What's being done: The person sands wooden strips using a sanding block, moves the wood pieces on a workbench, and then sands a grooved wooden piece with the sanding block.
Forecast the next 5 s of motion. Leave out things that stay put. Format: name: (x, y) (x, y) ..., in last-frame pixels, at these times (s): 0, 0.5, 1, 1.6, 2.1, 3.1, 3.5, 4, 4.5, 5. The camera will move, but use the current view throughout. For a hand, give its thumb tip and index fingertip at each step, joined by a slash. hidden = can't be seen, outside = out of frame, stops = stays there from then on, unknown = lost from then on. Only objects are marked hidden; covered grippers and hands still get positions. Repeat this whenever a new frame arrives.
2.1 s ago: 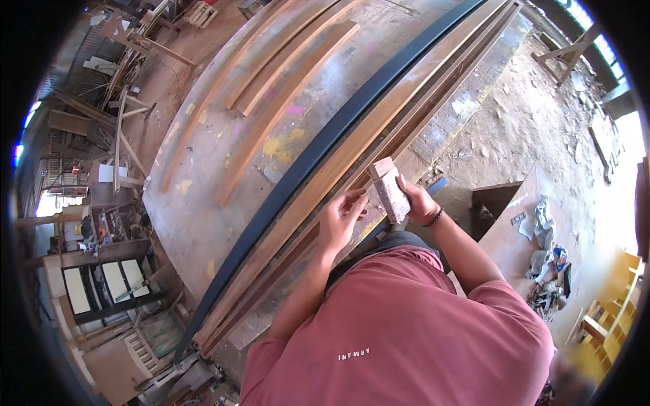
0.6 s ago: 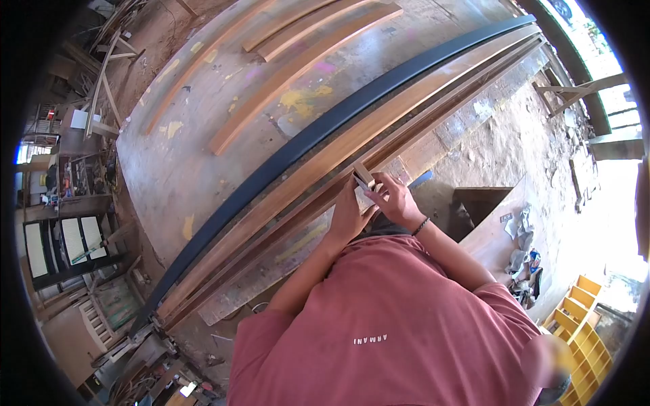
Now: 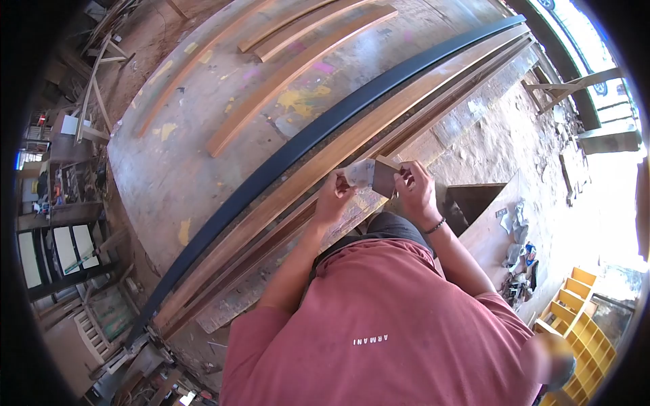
wooden sanding block wrapped in sandpaper: (380, 177) (400, 180) (403, 178) (383, 194) (389, 195) (424, 155) (435, 143) (434, 141) (432, 140) (428, 151)
left hand: (355, 187)/(352, 173) (352, 181)/(349, 183) (351, 190)/(344, 193) (355, 193)/(350, 196) (368, 189)/(367, 194) (422, 154)/(418, 148) (437, 150)/(429, 145) (413, 172)/(401, 170) (396, 168)/(381, 158) (373, 177)/(356, 162)
right hand: (396, 178)/(401, 169) (430, 169)/(419, 159) (439, 162)/(434, 164) (401, 178)/(400, 181) (401, 181)/(402, 181) (436, 140)/(416, 151) (448, 144)/(437, 151) (433, 150)/(442, 151) (436, 150)/(441, 146) (434, 158)/(424, 145)

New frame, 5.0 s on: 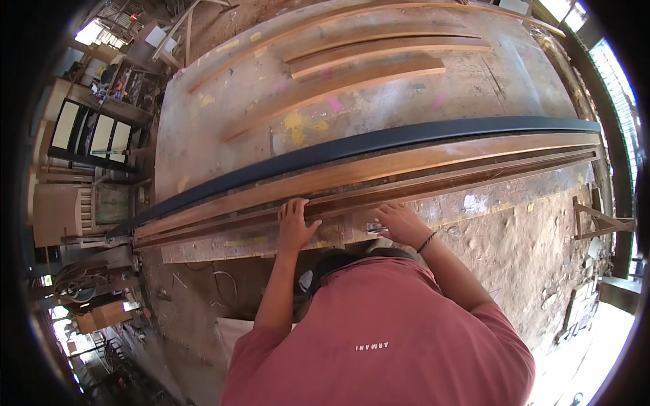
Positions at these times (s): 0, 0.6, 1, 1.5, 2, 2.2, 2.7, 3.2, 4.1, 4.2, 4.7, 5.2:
wooden sanding block wrapped in sandpaper: (378, 225) (379, 222) (381, 229) (377, 160) (399, 151) (494, 141) (523, 190) (527, 218) (528, 197) stops
left hand: (318, 222)/(306, 202) (314, 220)/(299, 198) (316, 209)/(302, 183) (331, 199)/(311, 172) (329, 200)/(313, 174) (329, 200)/(314, 174) (430, 185)/(412, 151) (475, 188)/(479, 157) (454, 194)/(459, 168) (454, 194)/(459, 168) (447, 177)/(442, 160) (408, 164)/(399, 142)
right hand: (382, 234)/(377, 217) (383, 244)/(376, 209) (386, 239)/(381, 216) (379, 177)/(384, 163) (406, 173)/(406, 159) (492, 150)/(498, 146) (524, 190)/(529, 192) (528, 218)/(533, 223) (522, 200)/(532, 204) (522, 202)/(532, 206) (474, 172)/(490, 151) (528, 162)/(537, 158)

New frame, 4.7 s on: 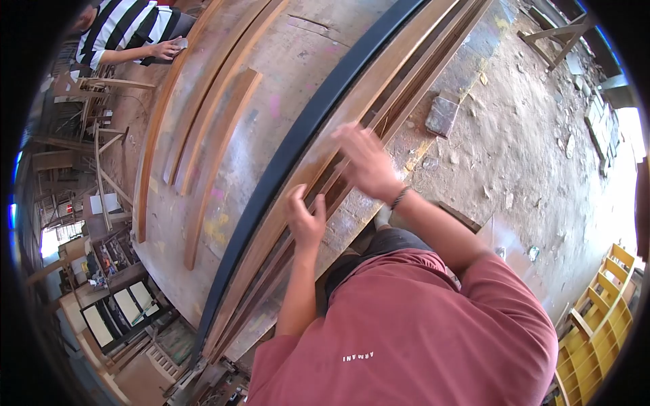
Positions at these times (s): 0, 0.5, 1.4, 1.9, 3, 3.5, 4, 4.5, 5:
left hand: (321, 195)/(304, 185) (286, 209)/(264, 200) (285, 209)/(264, 201) (285, 210)/(268, 203) (245, 258)/(231, 255) (260, 241)/(245, 237) (263, 236)/(255, 234) stops
right hand: (342, 166)/(337, 133) (407, 79)/(420, 60) (312, 170)/(314, 141) (303, 195)/(296, 169) (275, 248)/(268, 217) (316, 175)/(304, 147) (321, 175)/(304, 146) (350, 120)/(330, 93) (447, 23)/(457, 9)

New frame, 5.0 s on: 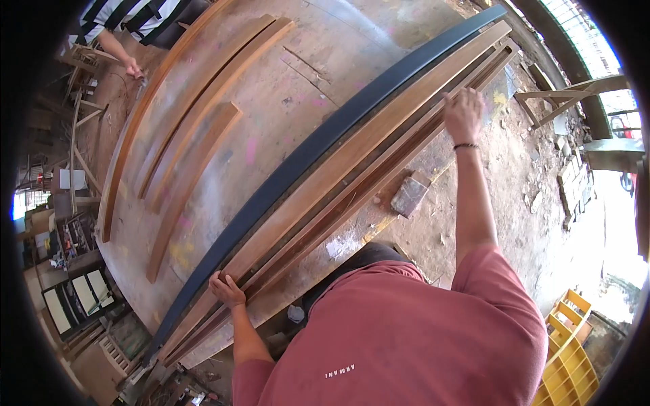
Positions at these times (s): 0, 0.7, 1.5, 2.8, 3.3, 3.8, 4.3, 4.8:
long dark blue bar: (249, 215) (249, 215) (249, 215) (249, 215) (249, 215) (236, 236) (240, 239) (235, 245)
left hand: (227, 275)/(219, 272) (227, 276)/(219, 271) (229, 279)/(217, 274) (234, 306)/(224, 299) (199, 303)/(185, 300) (188, 311)/(174, 297) stops
right hand: (444, 98)/(460, 84) (461, 115)/(468, 105) (292, 269)/(297, 263) (274, 288)/(260, 272) (247, 249)/(232, 239) (260, 224)/(231, 208) (259, 224)/(237, 212) (251, 228)/(230, 215)

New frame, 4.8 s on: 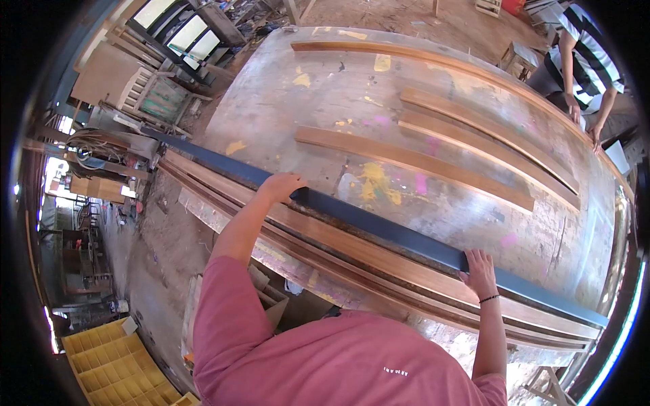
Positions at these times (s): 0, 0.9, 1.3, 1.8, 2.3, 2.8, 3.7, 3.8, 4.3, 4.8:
long dark blue bar: (384, 227) (394, 203) (405, 196) (403, 195) (402, 193) (407, 187) (457, 203) stops
long light wooden plank: (372, 256) (372, 256) (372, 256) (372, 256) (372, 256) (372, 256) (372, 256) (397, 264) (408, 265) (405, 254)
short wooden strip: (421, 160) (421, 160) (421, 160) (421, 160) (433, 168) (429, 150) (433, 147) stops
left hand: (286, 203)/(303, 184) (296, 174)/(315, 155) (310, 165)/(327, 146) (314, 165)/(330, 146) (342, 150)/(343, 129) (366, 131)/(372, 115) (340, 252)/(340, 225) (336, 252)/(337, 227) (316, 242)/(328, 221) (311, 225)/(325, 208)
right hand: (460, 273)/(467, 251) (475, 246)/(484, 224) (483, 241)/(493, 220) (483, 239)/(491, 217) (482, 238)/(490, 216) (486, 232)/(493, 209) (455, 293)/(470, 266) (452, 306)/(467, 279) (472, 308)/(483, 286) (484, 298)/(492, 277)

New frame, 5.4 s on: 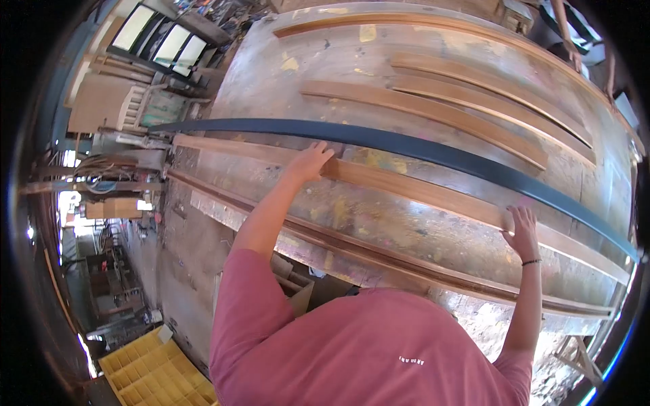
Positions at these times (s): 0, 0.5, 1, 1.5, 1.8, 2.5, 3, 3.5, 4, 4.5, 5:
long light wooden plank: (411, 189) (452, 190) stops
long grooved wooden piece: (378, 258) (378, 258) (378, 258) (378, 258) (424, 268) (428, 270) (432, 256) (438, 246) (435, 241) (406, 227) (410, 214)
left hand: (317, 180)/(330, 154) (324, 167)/(332, 146) (326, 164)/(334, 145) (344, 196)/(337, 172) (339, 258)/(344, 232) (329, 252)/(339, 230) (337, 237)/(341, 225) (344, 234)/(348, 211) (337, 226)/(351, 204) (335, 223)/(341, 199) (330, 206)/(336, 182)
right hand: (505, 232)/(511, 207) (506, 221)/(517, 200) (508, 215)/(516, 195) (497, 257)/(511, 237) (481, 305)/(498, 284) (492, 303)/(504, 283) (510, 278)/(512, 275) (522, 256)/(524, 264) (514, 254)/(523, 253) (500, 271)/(512, 249) (502, 260)/(514, 237)

